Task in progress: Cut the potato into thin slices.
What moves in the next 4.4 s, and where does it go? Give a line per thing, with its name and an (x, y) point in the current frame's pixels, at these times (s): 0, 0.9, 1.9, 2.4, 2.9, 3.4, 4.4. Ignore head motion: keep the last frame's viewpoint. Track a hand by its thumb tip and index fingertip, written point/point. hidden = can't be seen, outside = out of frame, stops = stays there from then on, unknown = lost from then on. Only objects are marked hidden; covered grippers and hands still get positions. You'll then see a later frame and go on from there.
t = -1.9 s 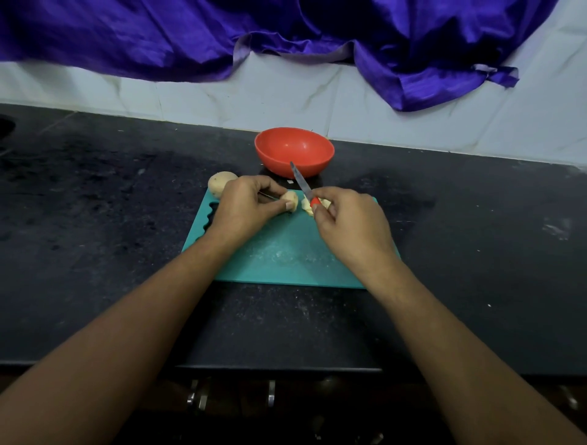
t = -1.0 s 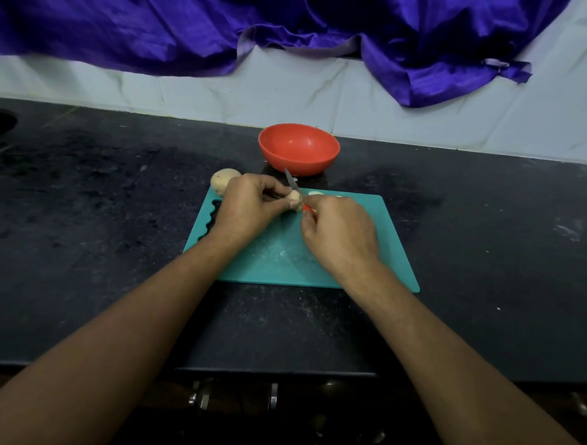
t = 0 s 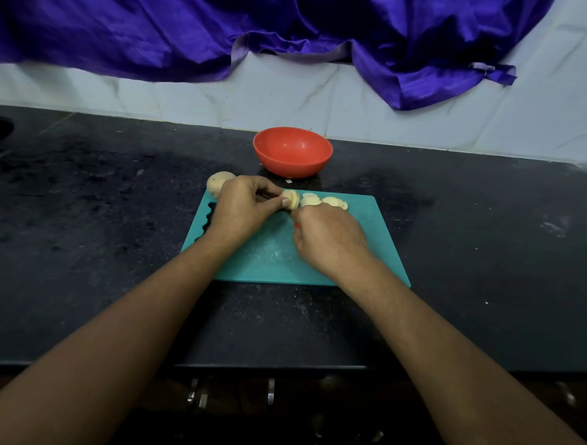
small knife with orange handle: (295, 217) (302, 200) (312, 204) (308, 212) (296, 213) (294, 207) (287, 218)
partly cut potato: (290, 199) (286, 199) (288, 205) (279, 214) stops
left hand: (288, 201)/(284, 194) (290, 201)/(284, 195) (294, 214)/(288, 198) (286, 210)/(277, 202) (287, 212)/(276, 209) (285, 213)/(277, 209) (283, 215)/(276, 208)
right hand: (301, 222)/(295, 216) (304, 201)/(298, 189) (315, 206)/(308, 194) (314, 212)/(305, 199) (301, 211)/(294, 210) (295, 207)/(294, 208) (299, 228)/(288, 207)

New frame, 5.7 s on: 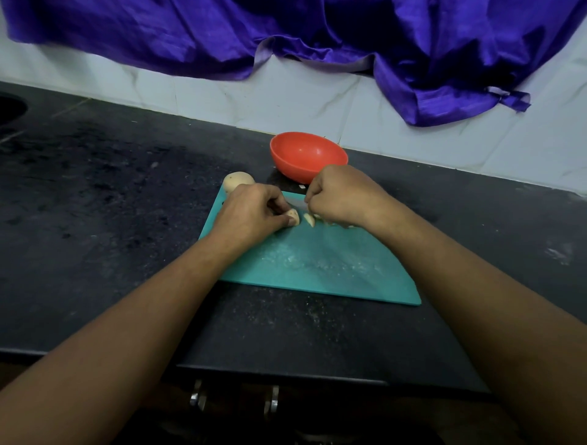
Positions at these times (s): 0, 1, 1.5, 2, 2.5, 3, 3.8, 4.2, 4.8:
small knife with orange handle: (303, 203) (296, 206) (306, 228) (313, 221) (299, 214) (299, 219) (300, 219) (296, 218) (311, 230)
right hand: (319, 204)/(312, 216) (305, 215)/(303, 212) (317, 237)/(305, 216) (319, 223)/(313, 211) (311, 231)/(303, 204) (313, 235)/(300, 209) (311, 232)/(301, 205) (306, 232)/(298, 213) (315, 233)/(305, 213)

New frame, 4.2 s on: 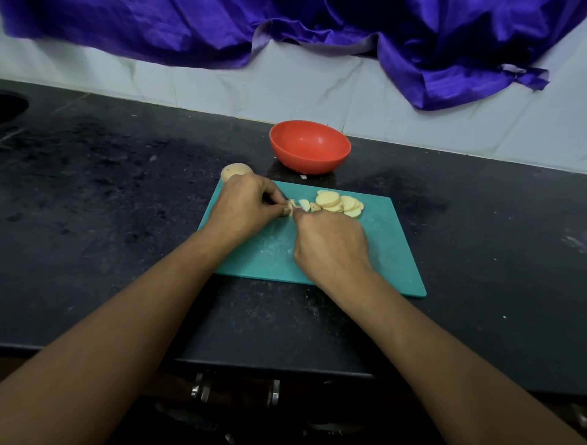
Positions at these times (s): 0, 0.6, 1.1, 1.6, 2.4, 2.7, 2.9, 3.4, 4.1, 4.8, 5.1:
small knife with orange handle: (295, 209) (310, 221) (297, 214) (291, 210) (316, 223) (326, 220) (330, 219) (337, 214) (342, 224) (324, 222) (310, 234)
partly cut potato: (289, 208) (288, 209) (288, 211) (287, 206) (288, 210) (288, 210) (288, 210) (288, 210) (296, 210) (276, 220) (265, 224)
left hand: (287, 210)/(285, 208) (287, 210)/(284, 208) (287, 209)/(284, 209) (285, 208)/(284, 210) (280, 197)/(293, 180) (282, 196)/(284, 162) (290, 197)/(284, 159) (291, 198)/(290, 181) (290, 198)/(294, 190) (258, 207)/(276, 195) (252, 207)/(265, 196)
right hand: (305, 224)/(297, 204) (314, 224)/(304, 204) (308, 232)/(302, 199) (301, 223)/(293, 203) (321, 222)/(312, 206) (330, 218)/(316, 209) (334, 218)/(317, 210) (339, 210)/(327, 203) (349, 227)/(336, 204) (332, 226)/(316, 207) (317, 234)/(298, 215)

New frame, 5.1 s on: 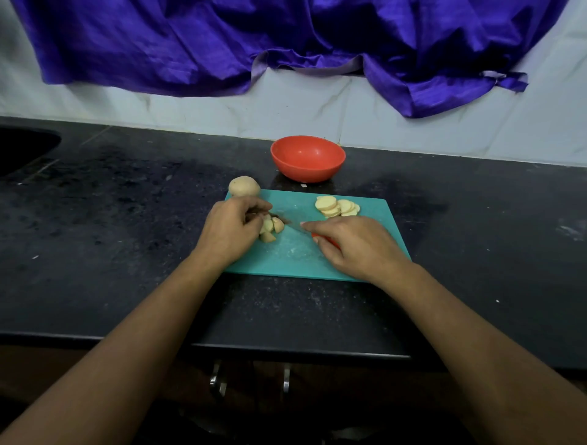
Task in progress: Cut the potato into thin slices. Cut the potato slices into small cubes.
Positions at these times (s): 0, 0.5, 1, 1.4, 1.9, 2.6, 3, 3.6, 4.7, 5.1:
small knife with orange handle: (310, 234) (360, 217) (365, 220) (328, 231) (339, 220) (360, 214) (368, 220) (370, 217) (362, 225) (355, 227)
partly cut potato: (270, 228) hidden hidden hidden hidden hidden hidden hidden (254, 227) (254, 227)
pile of potato slices: (337, 206) (337, 206) (340, 206) (304, 218) (311, 218) (317, 220) (317, 220) hidden hidden hidden
small round potato slice: hidden hidden hidden (319, 197) (319, 197) (332, 209) (341, 218) stops
left hand: (258, 213)/(269, 203) (294, 195)/(303, 189) (345, 221)/(342, 194) (304, 229)/(308, 208) (309, 222)/(319, 206) (330, 209)/(331, 205) (320, 225)/(322, 221) (346, 222)/(340, 213) (345, 213)/(335, 211) (339, 212)/(333, 211)
right hand: (317, 233)/(299, 218) (365, 220)/(356, 206) (370, 219)/(361, 208) (331, 228)/(318, 216) (346, 221)/(336, 208) (365, 215)/(358, 204) (371, 218)/(365, 208) (374, 215)/(368, 203) (369, 228)/(359, 212) (363, 232)/(350, 212)

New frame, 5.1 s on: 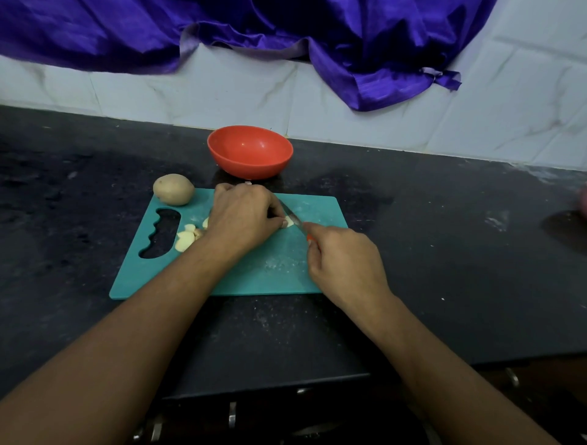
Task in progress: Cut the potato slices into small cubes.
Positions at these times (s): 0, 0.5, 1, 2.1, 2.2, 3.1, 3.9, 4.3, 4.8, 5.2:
small knife with orange handle: (305, 231) (316, 233) (297, 229) (310, 230) (316, 225) (327, 215) (329, 219) (342, 240) (331, 239) (314, 240)
left hand: (288, 213)/(281, 213) (287, 214)/(277, 215) (282, 215)/(279, 214) (275, 212)/(278, 212) (271, 209)/(275, 208) (276, 216)/(270, 202) (288, 218)/(274, 206) (284, 217)/(273, 204) (279, 215)/(270, 204) (274, 213)/(273, 201)
right hand: (313, 236)/(299, 214) (320, 235)/(311, 220) (309, 244)/(296, 214) (315, 233)/(306, 218) (320, 228)/(313, 216) (338, 214)/(327, 207) (341, 214)/(327, 208) (350, 237)/(339, 227) (341, 240)/(331, 228) (320, 241)/(308, 228)

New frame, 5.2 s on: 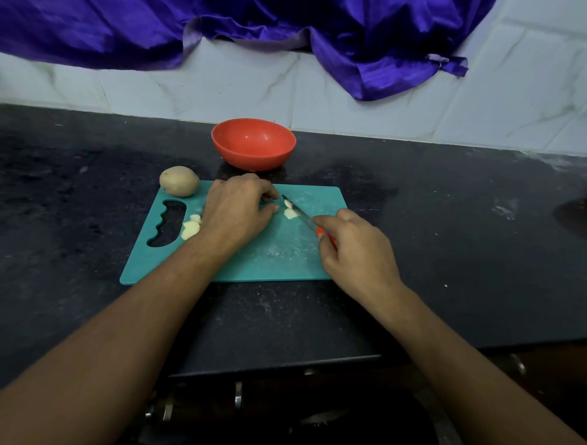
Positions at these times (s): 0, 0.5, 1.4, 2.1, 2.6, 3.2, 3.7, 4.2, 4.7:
small knife with orange handle: (316, 228) (304, 223) (311, 231) (321, 224) (324, 222) (326, 222) (325, 221) (323, 221) (305, 215)
pile of potato slices: hidden hidden (257, 221) (250, 219) (283, 207) (276, 207) (274, 207) (283, 208) (280, 208)
small round potato slice: (291, 213) (291, 214) (303, 203) stops
left hand: (277, 204)/(275, 192) (287, 209)/(282, 204) (261, 193)/(267, 190) (256, 214)/(258, 206) (281, 197)/(291, 191) (277, 208)/(280, 197) (279, 209)/(276, 199) (290, 208)/(282, 199) (289, 206)/(276, 203)
right hand: (322, 229)/(310, 217) (321, 236)/(305, 218) (325, 238)/(310, 226) (328, 223)/(316, 212) (330, 224)/(322, 209) (332, 224)/(325, 210) (331, 225)/(325, 209) (329, 223)/(324, 207) (310, 216)/(302, 204)

